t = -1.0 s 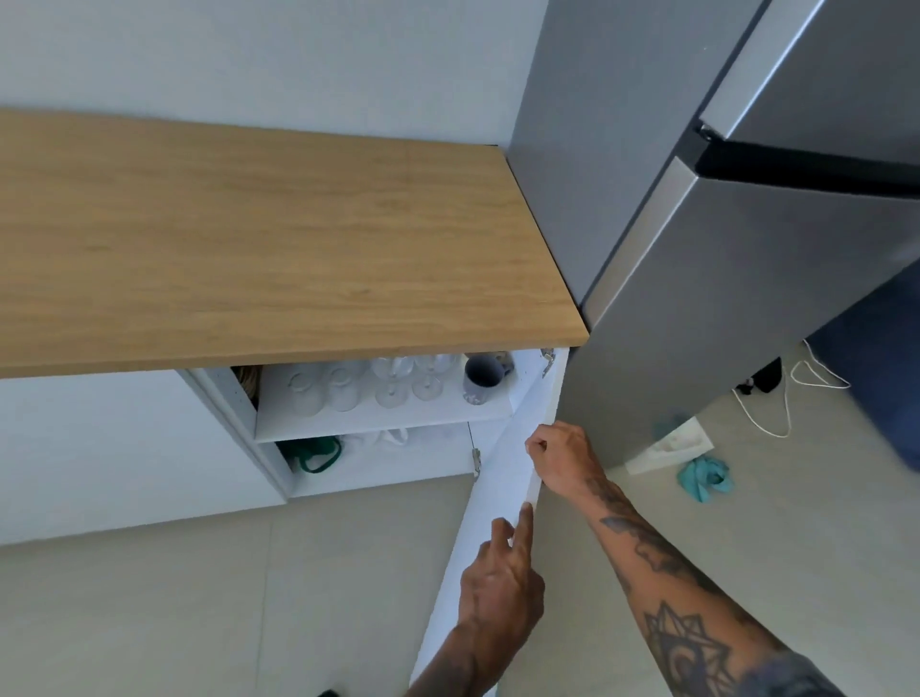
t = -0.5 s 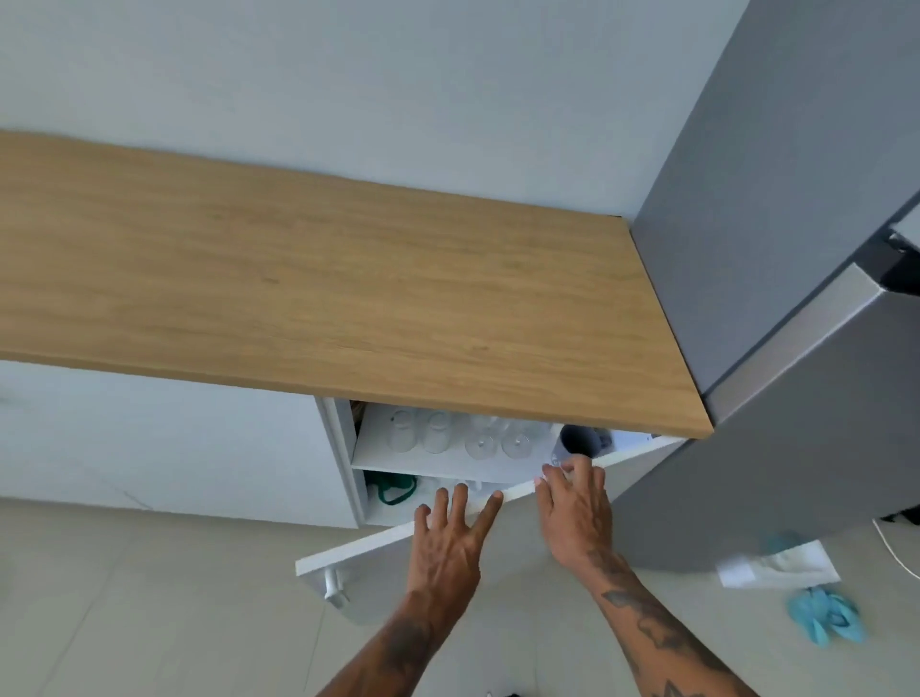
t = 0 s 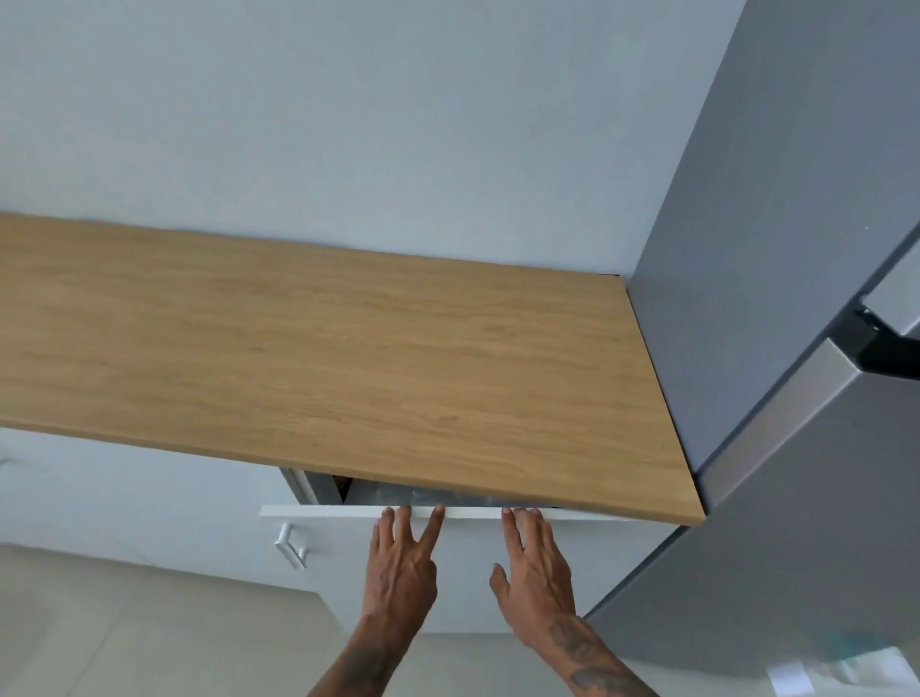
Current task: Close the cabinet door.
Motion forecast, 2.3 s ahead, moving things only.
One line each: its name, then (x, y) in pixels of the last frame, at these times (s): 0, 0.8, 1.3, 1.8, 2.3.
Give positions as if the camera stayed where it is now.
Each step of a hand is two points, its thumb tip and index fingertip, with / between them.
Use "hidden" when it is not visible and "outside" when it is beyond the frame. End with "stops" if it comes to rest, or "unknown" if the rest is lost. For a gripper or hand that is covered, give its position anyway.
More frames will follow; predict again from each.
white cabinet door: (467, 563) (458, 545) (441, 535) stops
left hand: (413, 582)/(429, 521) (401, 580)/(418, 511) (400, 503)/(400, 494) (416, 448)/(405, 404) (416, 448)/(403, 404)
right hand: (492, 557)/(509, 500) (503, 470)/(506, 447) (500, 462)/(504, 445) (499, 450)/(509, 421) (496, 450)/(506, 422)

